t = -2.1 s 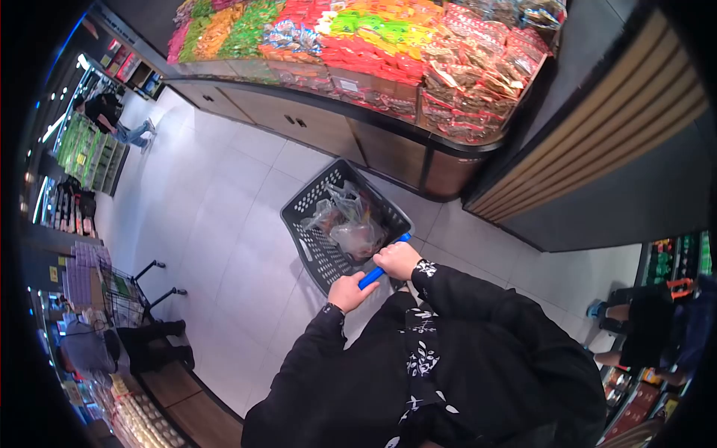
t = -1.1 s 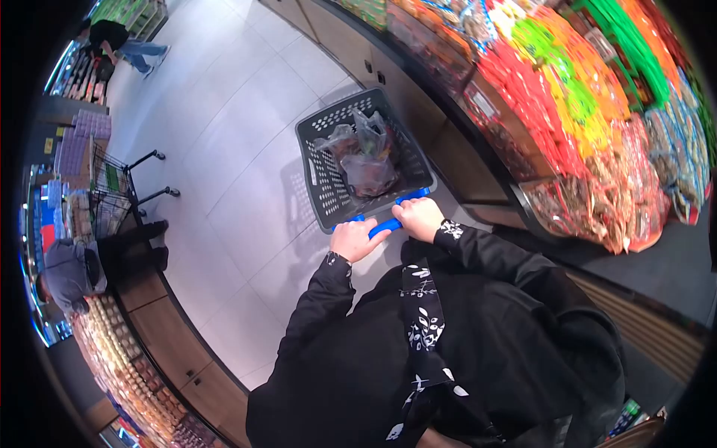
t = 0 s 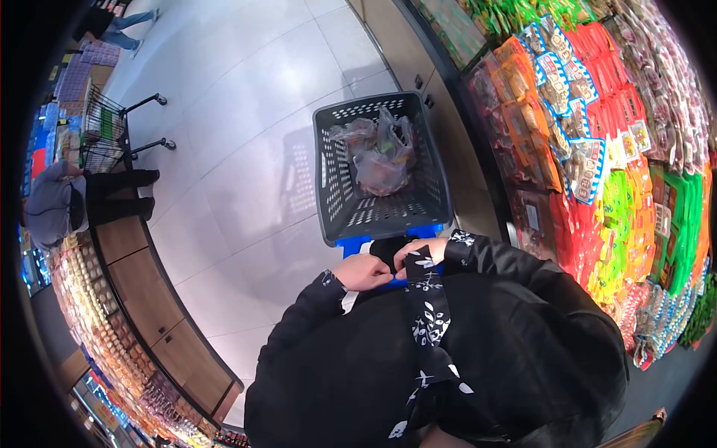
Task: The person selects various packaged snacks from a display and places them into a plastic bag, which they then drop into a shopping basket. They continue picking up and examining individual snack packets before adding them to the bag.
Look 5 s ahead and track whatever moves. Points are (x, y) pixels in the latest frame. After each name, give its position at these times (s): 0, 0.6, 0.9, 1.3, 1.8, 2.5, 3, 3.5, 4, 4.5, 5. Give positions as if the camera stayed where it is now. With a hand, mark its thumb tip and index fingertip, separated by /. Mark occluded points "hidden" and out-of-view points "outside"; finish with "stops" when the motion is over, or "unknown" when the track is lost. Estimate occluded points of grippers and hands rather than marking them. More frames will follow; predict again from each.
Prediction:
gray shopping basket with blue handle: (381, 168) (372, 156) stops
clear plastic bag of assorted snacks: (381, 174) (381, 174) (381, 174) (377, 163) (377, 164) (376, 183) (428, 219) (561, 436) (614, 417) (614, 415) (640, 404)
left hand: (388, 276)/(383, 276) (382, 190)/(379, 191) (373, 175)/(369, 172) (367, 171)/(350, 157) (372, 182)/(371, 183) (362, 196)/(364, 196) (400, 255)/(400, 247) (374, 201)/(398, 202) (435, 307)/(597, 342) outside/(603, 439) (511, 297)/(580, 291)
right hand: (407, 274)/(399, 267) (390, 196)/(392, 195) (401, 176)/(404, 176) (396, 180)/(397, 180) (390, 179)/(386, 165) (400, 196)/(403, 198) (438, 279)/(449, 208) unknown

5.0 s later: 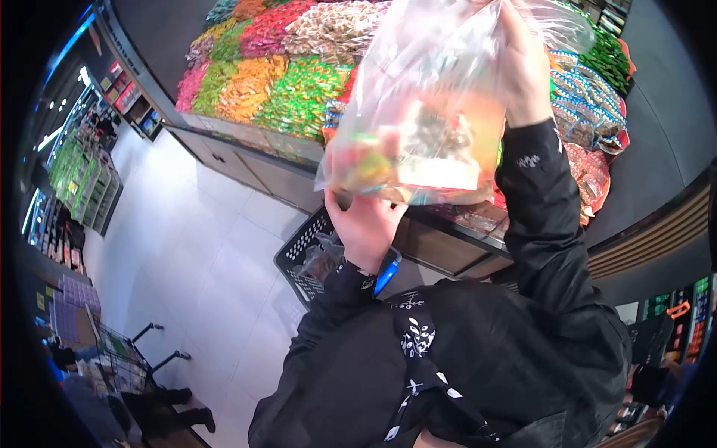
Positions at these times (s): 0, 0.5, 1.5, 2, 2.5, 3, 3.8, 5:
clear plastic bag of assorted snacks: (420, 118) (525, 98) (559, 126) (505, 109) (518, 119) (505, 104) (537, 110) (532, 116)
red-and-cream edged snack packet: hidden hidden hidden hidden hidden hidden (555, 107) (582, 80)
left hand: (330, 189)/(371, 163) (468, 162)/(499, 158) (510, 95)/(522, 94) (500, 86)/(488, 69) (516, 95)/(516, 85) (505, 114)/(493, 91) (524, 113)/(525, 109) (507, 64)/(529, 76)
right hand: (500, 9)/(493, 4) (530, 119)/(527, 90) (585, 120)/(573, 109) (532, 118)/(527, 99) (539, 124)/(525, 113) (506, 99)/(503, 88) (556, 117)/(556, 114) (602, 94)/(597, 92)

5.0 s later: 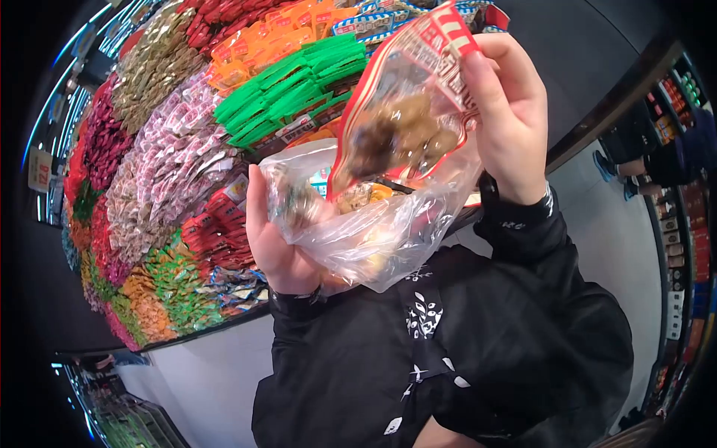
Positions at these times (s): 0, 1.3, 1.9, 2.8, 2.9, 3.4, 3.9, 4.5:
clear plastic bag of assorted snacks: (364, 224) (466, 247) (466, 244) (409, 271) (387, 277) (374, 328) (364, 373) (411, 389)
red-and-cream edged snack packet: (406, 112) (503, 122) (483, 135) (470, 152) stops
orange snack packet: hidden hidden hidden (374, 238) (376, 252) (345, 297) (329, 345) (352, 391)
left hand: (252, 170)/(295, 160) (391, 308)/(423, 286) (354, 274)/(408, 259) (304, 267)/(333, 255) (288, 281)/(320, 269) (323, 318)/(330, 251) (321, 378)/(308, 331) (342, 414)/(337, 377)
right hand: (473, 57)/(454, 55) (505, 114)/(503, 112) (488, 124)/(483, 122) (416, 239)/(409, 226) (414, 245)/(411, 229) (345, 269)/(309, 224) (351, 346)/(361, 347) (367, 374)/(385, 385)

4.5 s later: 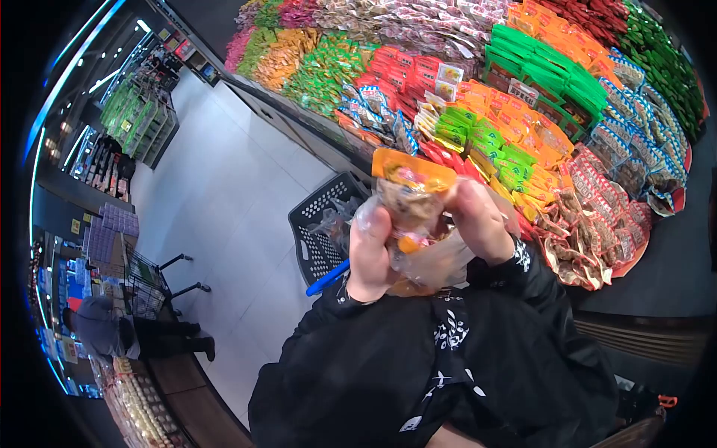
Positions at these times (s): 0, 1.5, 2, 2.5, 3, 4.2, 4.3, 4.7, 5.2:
clear plastic bag of assorted snacks: (426, 255) (244, 171) (236, 150) (248, 100) (250, 81) (213, 73) (215, 69) (217, 56) (214, 28)
orange snack packet: (410, 196) (238, 143) (234, 129) (240, 80) (241, 63) (208, 65) (209, 61) (238, 8) outside
left hand: (374, 202)/(405, 186) (234, 152)/(244, 143) (226, 136)/(235, 129) (236, 91)/(244, 86) (236, 73)/(243, 69) (206, 77)/(210, 72) (208, 72)/(212, 68) (198, 59)/(203, 60) (200, 28)/(204, 23)
right hand: (454, 187)/(432, 221) (238, 126)/(240, 136) (237, 114)/(238, 121) (251, 46)/(245, 70) (250, 36)/(247, 56) (206, 55)/(208, 55) (205, 53)/(207, 55) (240, 5)/(242, 5) outside

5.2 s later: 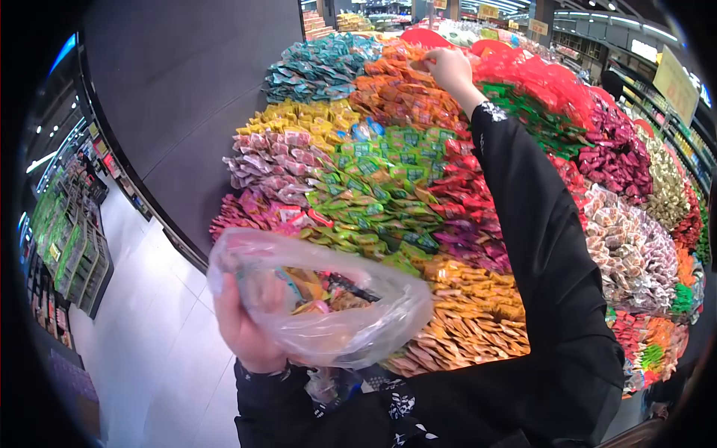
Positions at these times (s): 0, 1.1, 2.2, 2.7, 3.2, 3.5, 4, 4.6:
clear plastic bag of assorted snacks: (323, 302) (272, 271) (387, 335) (464, 341) (477, 327) (477, 311) (484, 308) (472, 333)
red snack packet: hidden hidden (395, 332) (472, 356) (574, 177) (555, 176) (553, 177) (545, 177)
clear snack packet with white and red label: hidden hidden hidden hidden (484, 324) (489, 303) (493, 301) (485, 328)
left hand: (216, 272)/(234, 250) (243, 245)/(258, 230) (334, 311)/(344, 292) (439, 334)/(437, 301) (432, 316)/(439, 280) (427, 296)/(430, 263) (441, 296)/(440, 273) (424, 315)/(428, 281)
right hand: (427, 62)/(426, 60) (295, 296)/(281, 283) (421, 334)/(424, 325) (499, 342)/(495, 323) (588, 176)/(587, 169) (566, 173)/(566, 165) (559, 184)/(555, 180) (552, 186)/(547, 181)

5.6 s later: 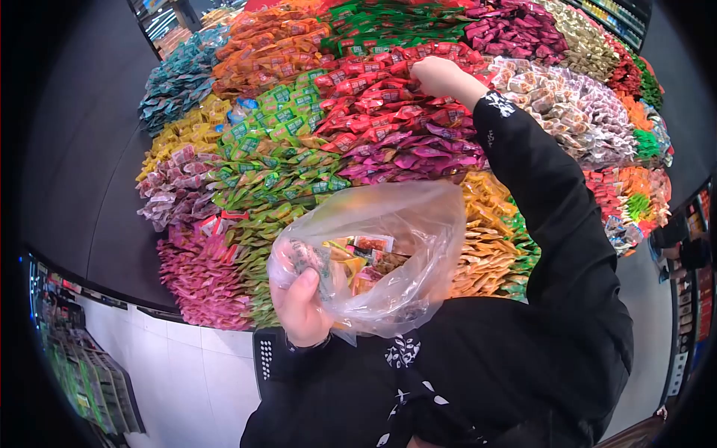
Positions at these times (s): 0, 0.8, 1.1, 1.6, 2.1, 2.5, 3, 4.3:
clear plastic bag of assorted snacks: (372, 260) (347, 257) (336, 296) (317, 312) (336, 339) (345, 345) (366, 352) (152, 349)
red snack packet: (412, 74) (385, 104) (385, 104) (385, 104) (385, 104) (385, 104) (385, 104) hidden
clear snack packet with white and red label: (378, 252) (357, 250) (355, 261) (334, 306) (317, 295) (347, 319) (367, 338) (162, 179)
left hand: (307, 271)/(302, 237) (267, 273)/(267, 238) (300, 316)/(293, 286) (264, 313)/(258, 270) (295, 309)/(291, 287) (324, 324)/(324, 322) (348, 343)/(342, 345) (139, 347)/(143, 344)
right hand: (422, 84)/(419, 83) (413, 122)/(415, 117) (379, 267)/(372, 255) (359, 293)/(358, 271) (343, 312)/(325, 268) (361, 328)/(337, 305) (371, 336)/(383, 339) (165, 177)/(167, 172)

